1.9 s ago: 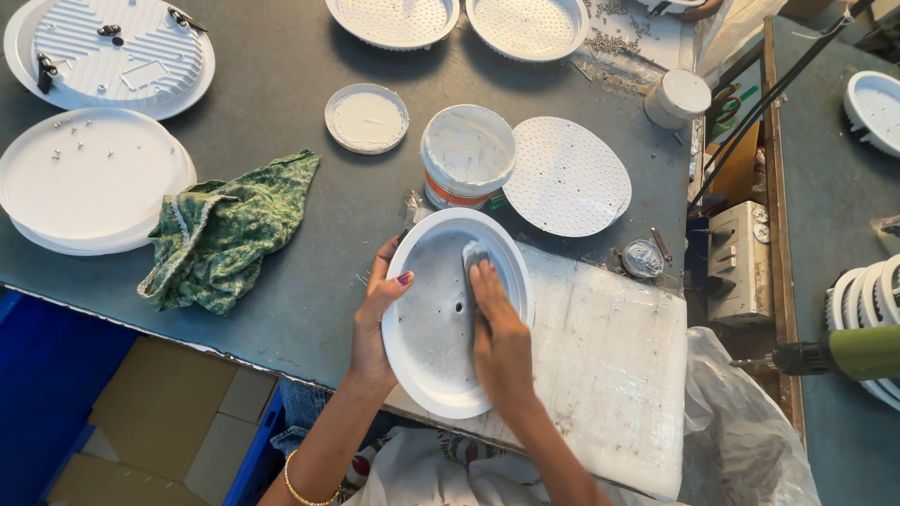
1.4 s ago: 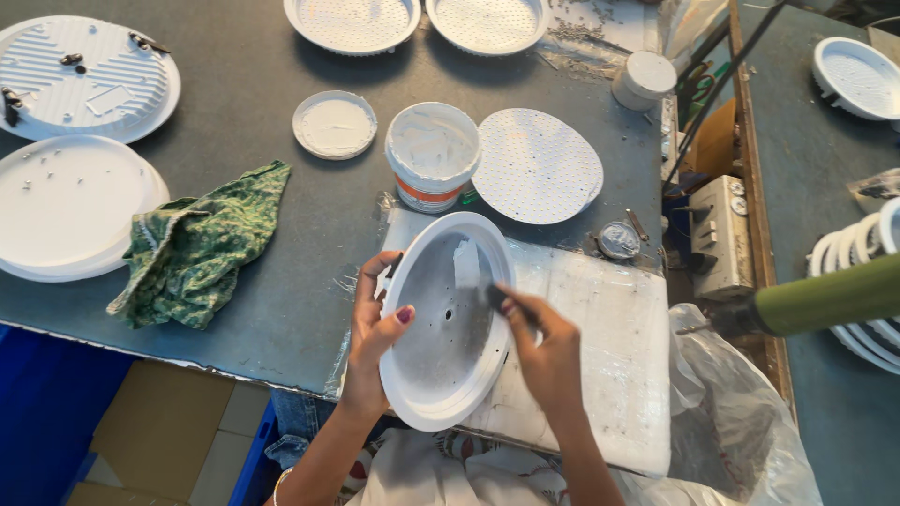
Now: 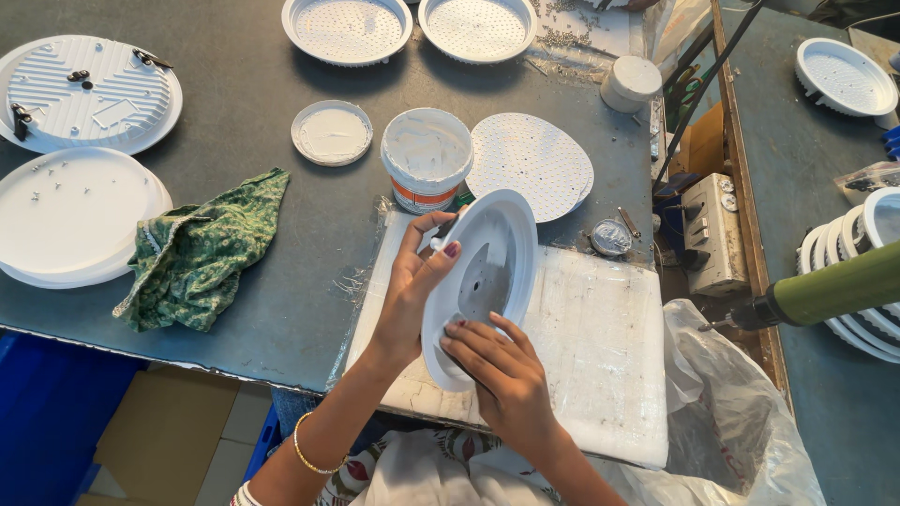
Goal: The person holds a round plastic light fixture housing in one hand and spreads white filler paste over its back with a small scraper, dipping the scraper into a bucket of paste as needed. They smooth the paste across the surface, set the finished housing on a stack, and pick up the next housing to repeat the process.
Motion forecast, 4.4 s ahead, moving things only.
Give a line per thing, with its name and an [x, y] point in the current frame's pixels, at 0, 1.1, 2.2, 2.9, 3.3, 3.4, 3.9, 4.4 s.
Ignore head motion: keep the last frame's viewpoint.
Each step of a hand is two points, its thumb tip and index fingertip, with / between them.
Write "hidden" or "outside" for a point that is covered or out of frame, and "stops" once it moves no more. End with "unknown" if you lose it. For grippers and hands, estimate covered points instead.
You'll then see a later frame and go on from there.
round white light fixture housing: [480, 288] [491, 307] [475, 312] [490, 316] [466, 308] [462, 306] stops
small flat metal scraper: [461, 342] [503, 368] [511, 368] [515, 398] [488, 263] [461, 259] [460, 372] [466, 279]
left hand: [450, 251]/[452, 220] [478, 306]/[463, 254] [454, 326]/[430, 273] [485, 360]/[456, 303] [426, 313]/[417, 271] [414, 302]/[412, 263] [406, 274]/[413, 243] [407, 279]/[411, 247]
right hand: [473, 362]/[450, 339] [495, 370]/[492, 343] [512, 373]/[497, 344] [503, 408]/[494, 377] [491, 281]/[481, 251] [467, 270]/[459, 240] [474, 388]/[448, 369] [479, 295]/[461, 259]

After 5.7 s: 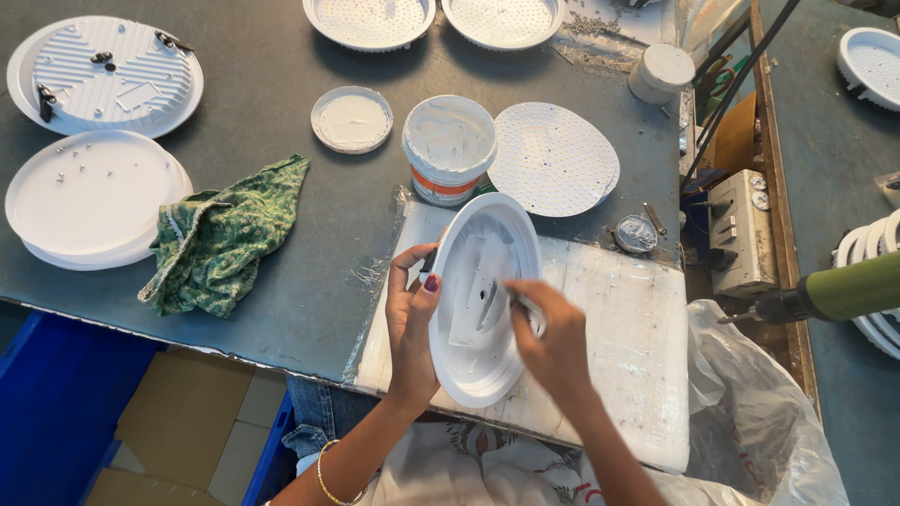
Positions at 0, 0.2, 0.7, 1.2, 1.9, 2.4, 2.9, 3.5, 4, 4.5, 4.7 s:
round white light fixture housing: [484, 299] [489, 302] [487, 305] [491, 315] [489, 318] [484, 300] [484, 302] [492, 298] [494, 246] [489, 238] [504, 285]
small flat metal scraper: [509, 295] [495, 360] [507, 261] [545, 269] [527, 257] [458, 367] [524, 273] [573, 300] hidden hidden hidden
left hand: [432, 283]/[431, 249] [439, 291]/[437, 256] [447, 294]/[440, 259] [451, 320]/[442, 279] [444, 323]/[436, 283] [420, 285]/[428, 256] [430, 286]/[432, 254] [435, 290]/[428, 254] [454, 246]/[443, 224] [462, 240]/[451, 218] [444, 271]/[433, 241]
right hand: [517, 307]/[507, 284] [505, 368]/[494, 342] [510, 285]/[515, 246] [538, 260]/[539, 283] [518, 264]/[516, 234] [483, 391]/[448, 354] [537, 297]/[529, 263] [567, 304]/[553, 271] unknown

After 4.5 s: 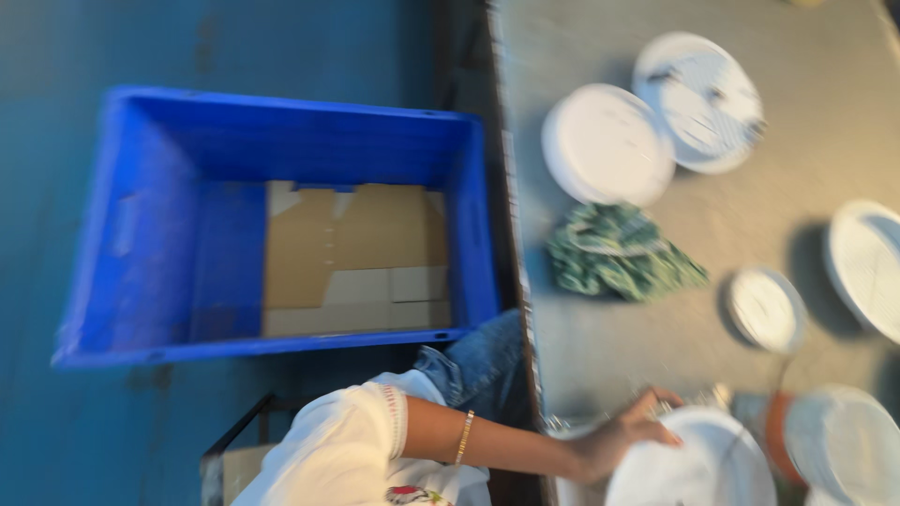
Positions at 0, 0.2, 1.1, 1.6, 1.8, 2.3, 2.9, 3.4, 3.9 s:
round white light fixture housing: [689, 467] outside [638, 494] [637, 495] [637, 494] [639, 495] [645, 494] outside outside
small flat metal scraper: hidden hidden [792, 430] [797, 417] [806, 412] [840, 448] outside outside outside
left hand: [673, 437]/[680, 409] [645, 437]/[658, 405] [620, 413]/[637, 393] [619, 413]/[636, 392] [619, 414]/[636, 392] [622, 415]/[637, 394] [620, 423]/[642, 394] [626, 484]/[658, 433] [637, 497]/[676, 448]
right hand: [867, 415]/[869, 410] outside [794, 444]/[791, 416] [790, 434]/[800, 403] [791, 428]/[809, 400] [852, 452]/[875, 446] outside outside outside

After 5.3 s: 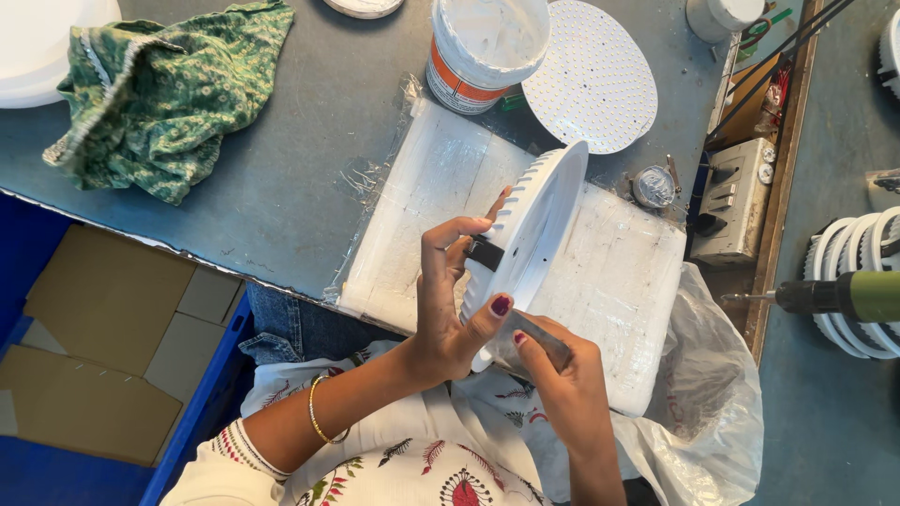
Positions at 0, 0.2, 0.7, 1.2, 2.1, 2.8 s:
round white light fixture housing: [523, 250] [518, 246] [507, 235] [503, 245] [498, 247] [493, 236]
small flat metal scraper: [532, 337] [529, 320] [485, 328] [546, 186] [494, 254] [474, 308]
left hand: [505, 302]/[478, 229] [490, 291]/[465, 217] [463, 243]/[444, 182] [472, 263]/[452, 196] [457, 269]/[441, 207] [443, 234]/[427, 181]
right hand: [522, 341]/[508, 321] [525, 318]/[508, 296] [495, 334]/[468, 301] [544, 215]/[548, 174] [496, 271]/[489, 225] [484, 313]/[466, 291]

